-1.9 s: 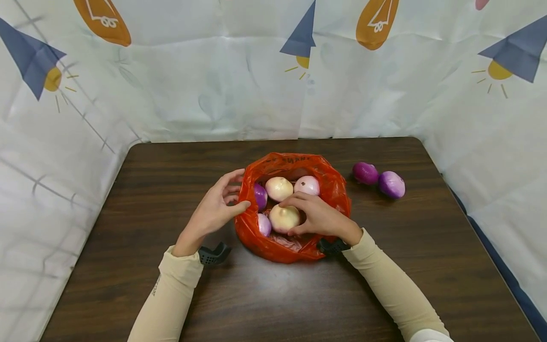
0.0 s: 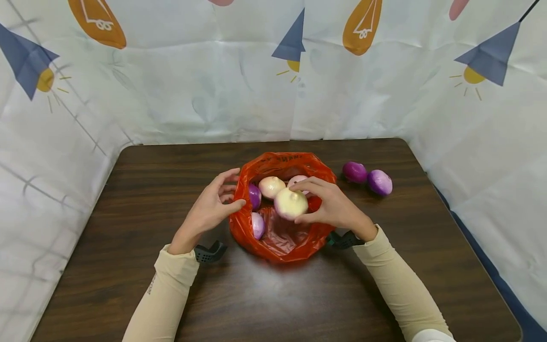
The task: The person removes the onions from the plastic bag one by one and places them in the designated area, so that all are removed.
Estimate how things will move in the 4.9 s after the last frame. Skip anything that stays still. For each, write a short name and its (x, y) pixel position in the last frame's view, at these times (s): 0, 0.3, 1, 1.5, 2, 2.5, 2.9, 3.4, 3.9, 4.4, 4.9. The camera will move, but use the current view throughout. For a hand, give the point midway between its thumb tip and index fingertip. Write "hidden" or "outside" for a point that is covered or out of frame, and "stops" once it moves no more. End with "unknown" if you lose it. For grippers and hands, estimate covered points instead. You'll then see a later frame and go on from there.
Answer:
large white onion with purple base: (291, 203) (297, 200) (316, 191) (341, 184) (363, 176) (388, 170) (399, 169) (408, 173) (407, 178) (407, 182) (406, 184)
right hand: (285, 208) (292, 204) (312, 195) (337, 188) (360, 180) (385, 174) (398, 173) (404, 176) (406, 181) stops

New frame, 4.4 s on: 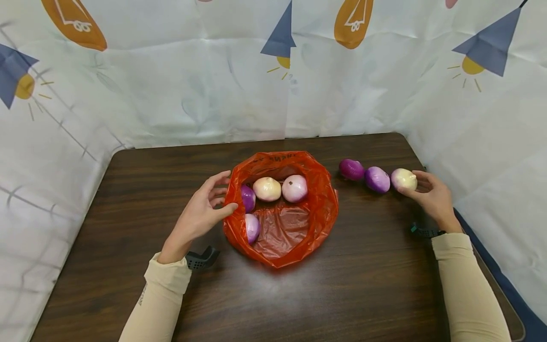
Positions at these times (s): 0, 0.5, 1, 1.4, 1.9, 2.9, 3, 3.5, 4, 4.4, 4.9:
right hand: (403, 181) (404, 180) (409, 176) (407, 167) (391, 164) (347, 167) (341, 167) (311, 174) (293, 179) (289, 179) (285, 182)

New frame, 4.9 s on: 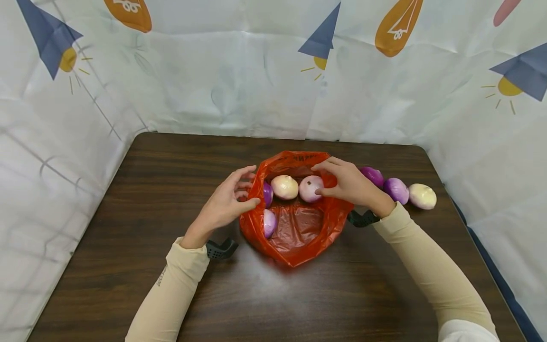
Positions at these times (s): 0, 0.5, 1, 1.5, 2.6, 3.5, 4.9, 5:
pale pink onion: (311, 189) (310, 188) (310, 189) (311, 191) (313, 189) (330, 182) (368, 179) (370, 179)
right hand: (306, 182) (303, 181) (304, 183) (304, 188) (308, 188) (328, 183) (369, 180) (372, 180)

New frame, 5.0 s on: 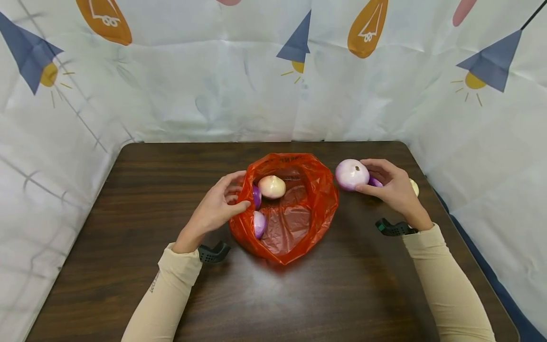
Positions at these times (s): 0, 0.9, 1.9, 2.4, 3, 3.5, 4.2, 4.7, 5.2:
pale pink onion: (352, 175) (352, 187) (344, 194) stops
right hand: (353, 176) (352, 188) (342, 194) (340, 194) (342, 195) (348, 193) (345, 180) (333, 174) (316, 170)

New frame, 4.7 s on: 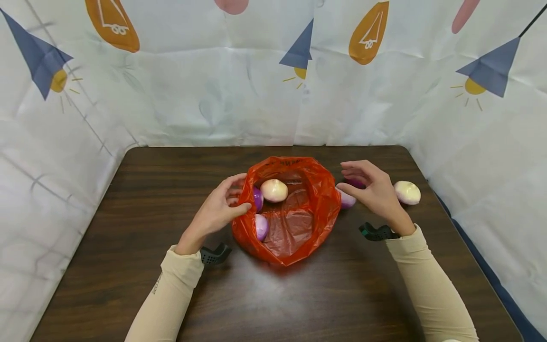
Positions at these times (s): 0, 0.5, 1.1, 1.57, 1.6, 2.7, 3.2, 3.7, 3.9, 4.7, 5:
right hand: (334, 178) (317, 174) (300, 170) (288, 172) (287, 173) (267, 184) (266, 187) (266, 189) (267, 191) stops

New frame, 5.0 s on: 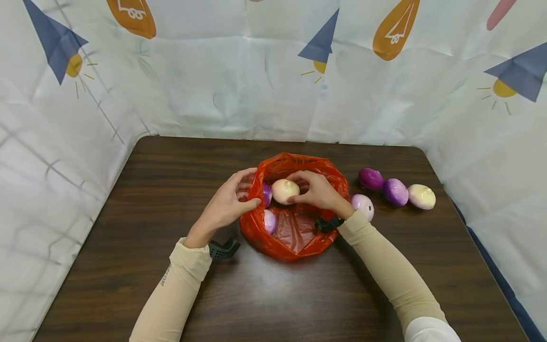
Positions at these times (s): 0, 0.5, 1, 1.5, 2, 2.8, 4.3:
cream onion: (285, 192) (288, 190) (295, 189) (305, 189) (316, 188) (339, 187) (377, 191)
right hand: (279, 191) (282, 190) (289, 189) (300, 189) (311, 188) (336, 187) (374, 192)

